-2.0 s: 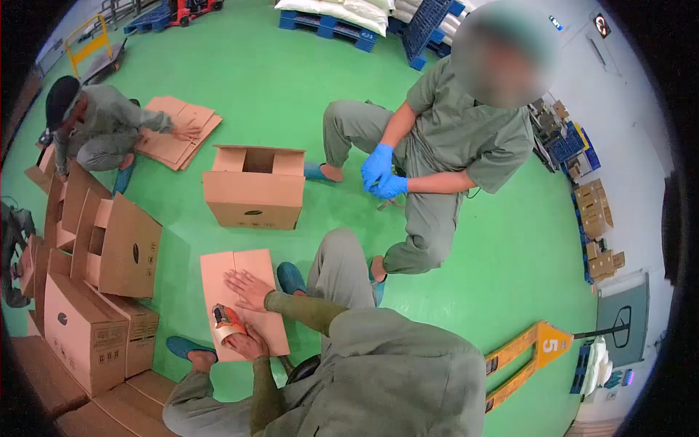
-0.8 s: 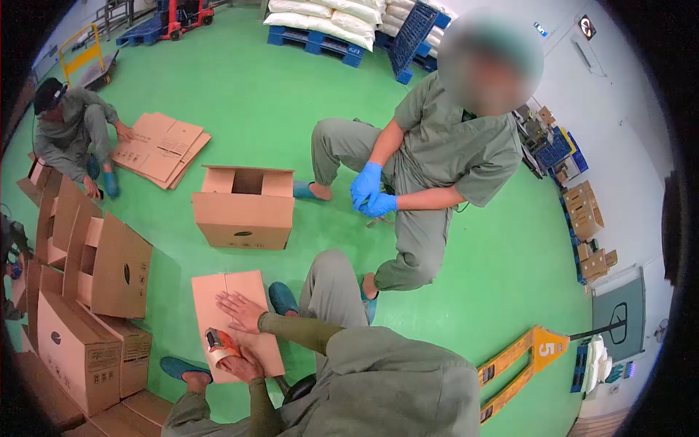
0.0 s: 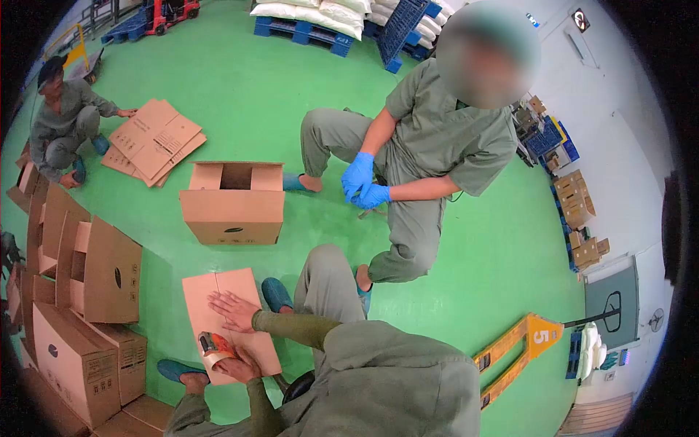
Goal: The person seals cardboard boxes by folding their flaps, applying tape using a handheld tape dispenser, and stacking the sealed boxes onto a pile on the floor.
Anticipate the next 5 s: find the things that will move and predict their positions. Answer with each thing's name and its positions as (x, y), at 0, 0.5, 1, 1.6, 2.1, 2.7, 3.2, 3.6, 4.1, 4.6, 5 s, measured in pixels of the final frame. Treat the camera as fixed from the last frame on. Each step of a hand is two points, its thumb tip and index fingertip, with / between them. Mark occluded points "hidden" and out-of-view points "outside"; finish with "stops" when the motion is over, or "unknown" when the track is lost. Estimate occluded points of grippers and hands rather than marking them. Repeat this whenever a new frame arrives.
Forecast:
orange tape dispenser: (214, 349) (219, 343) (213, 341) (222, 340) (235, 339) (218, 318) (217, 308) (240, 351) (250, 371) (260, 367) (247, 383)
left hand: (236, 346)/(213, 350) (236, 342)/(216, 349) (240, 342)/(214, 343) (230, 346)/(229, 347) (240, 346)/(236, 349) (223, 327)/(223, 332) (222, 315)/(222, 323) (241, 355)/(241, 362) (253, 372)/(255, 381) (246, 360)/(257, 366) (253, 378)/(259, 386)

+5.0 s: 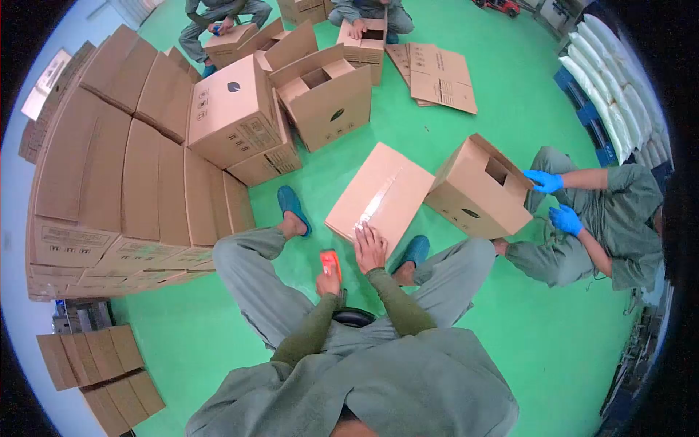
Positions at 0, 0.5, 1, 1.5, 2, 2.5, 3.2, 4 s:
orange tape dispenser: (330, 264) (328, 242) (329, 240) (322, 220) (316, 221) (319, 218) (322, 219) (327, 216)
left hand: (339, 267)/(332, 277) (350, 239)/(328, 238) (349, 241)/(325, 239) (340, 222)/(324, 219) (333, 217)/(326, 216) (337, 219)/(327, 217) (339, 221)/(333, 221) (348, 221)/(333, 218)
right hand: (356, 243)/(360, 229) (359, 234)/(370, 217) (403, 171)/(416, 166) (415, 183)/(434, 182) (408, 193)/(434, 186) (360, 131)/(383, 110) (403, 177)/(422, 166) (415, 172)/(431, 182)

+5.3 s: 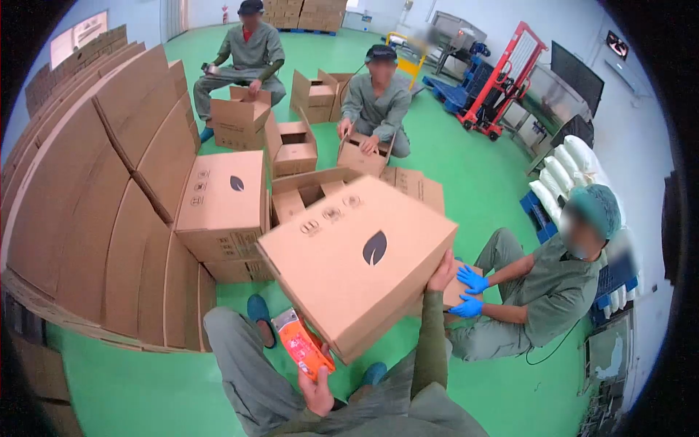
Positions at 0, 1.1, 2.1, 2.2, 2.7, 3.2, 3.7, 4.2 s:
orange tape dispenser: (303, 344) (274, 268) (309, 287) (329, 312) stops
cardboard box: (358, 262) (210, 158) stops
cardboard box: (306, 194) (306, 194) (339, 308) (341, 307) (345, 293) stops
left hand: (323, 366)/(311, 349) (282, 275)/(285, 271) (317, 299)/(311, 294) (333, 320)/(322, 308) (336, 321)/(327, 316) stops
right hand: (447, 252)/(441, 246) (248, 148)/(255, 149) (357, 290)/(367, 280) (350, 288)/(361, 275) (345, 277)/(354, 259) (346, 283)/(357, 263) unknown

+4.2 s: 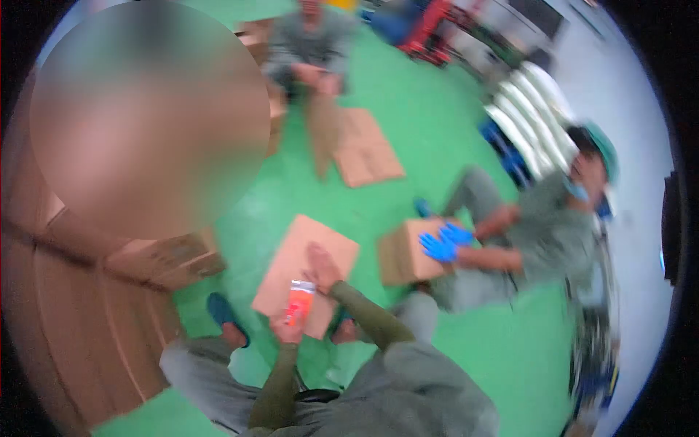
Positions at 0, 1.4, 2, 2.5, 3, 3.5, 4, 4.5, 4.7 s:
orange tape dispenser: (297, 304) (300, 304) (301, 302) (314, 272) (314, 273) (261, 358) (276, 336) (260, 310) (259, 310)
left hand: (301, 312)/(293, 309) (303, 313)/(294, 309) (300, 311)/(295, 307) (317, 281)/(307, 287) (314, 288)/(301, 295) (269, 352)/(260, 358) (277, 329)/(274, 342) (285, 310)/(272, 313) (282, 307)/(269, 309)
right hand: (304, 273)/(310, 246) (317, 284)/(317, 260) (316, 275)/(306, 278) (335, 215)/(335, 222) (312, 221)/(323, 222) (293, 241)/(313, 217) (286, 323)/(290, 298) (291, 315)/(295, 295) (316, 246)/(332, 228)

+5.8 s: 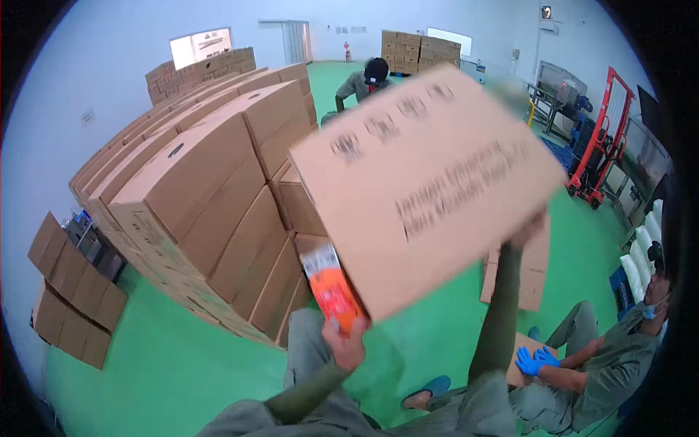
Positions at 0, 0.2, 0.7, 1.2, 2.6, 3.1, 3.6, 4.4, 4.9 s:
orange tape dispenser: (332, 290) (299, 183) (343, 297) (367, 329) (365, 310) (387, 300) (396, 275) (393, 254) (398, 257)
cardboard box: (426, 191) (358, 121) (318, 135) stops
cardboard box: hidden hidden (465, 224) (465, 224) (465, 224) (465, 224) (465, 224) (465, 224) (417, 240)
left hand: (355, 315)/(347, 309) (323, 204)/(319, 199) (350, 308)/(347, 306) (371, 338)/(369, 339) (373, 323)/(365, 318) (397, 316)/(385, 306) (405, 292)/(393, 283) (407, 270)/(394, 260) (411, 269)/(396, 261)
right hand: (520, 192)/(524, 192) (440, 96)/(461, 105) (358, 184)/(380, 168) (395, 393)/(403, 391) (399, 356)/(407, 351) (400, 340)/(404, 335) (575, 250)/(552, 236) (450, 284)/(450, 285) (436, 228)/(444, 227)

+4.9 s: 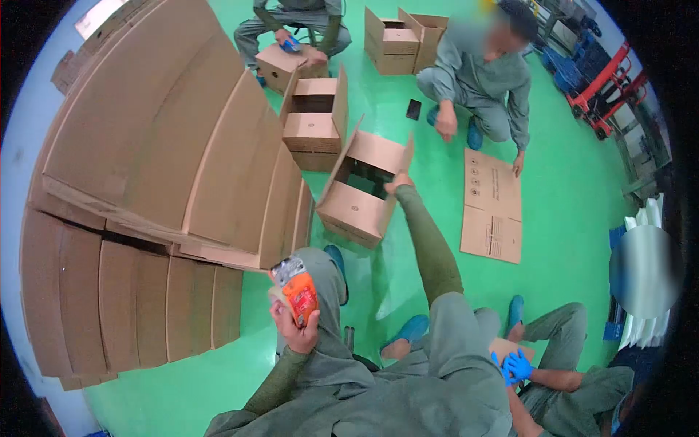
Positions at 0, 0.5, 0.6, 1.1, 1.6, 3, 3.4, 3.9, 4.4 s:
orange tape dispenser: (296, 293) (381, 228) (403, 269) (395, 274) (401, 297) (391, 303) (352, 321) (366, 312) (364, 287)
cardboard box: (365, 188) (422, 269) (420, 278) (418, 273) (414, 275) (414, 275) (410, 280) (421, 268) (421, 268)
left hand: (316, 314)/(294, 299) (389, 253)/(377, 238) (397, 276)/(387, 260) (393, 281)/(391, 279) (397, 306)/(390, 300) (389, 312)/(376, 313) (354, 322)/(339, 326) (372, 305)/(365, 311) (386, 293)/(371, 287)
right hand: (386, 183)/(402, 175) (428, 296)/(445, 289) (442, 302)/(460, 297) (424, 246)/(437, 223) (420, 272)/(416, 272) (425, 239)/(453, 231) (418, 246)/(447, 239) (374, 314)/(392, 294) (423, 254)/(448, 244)

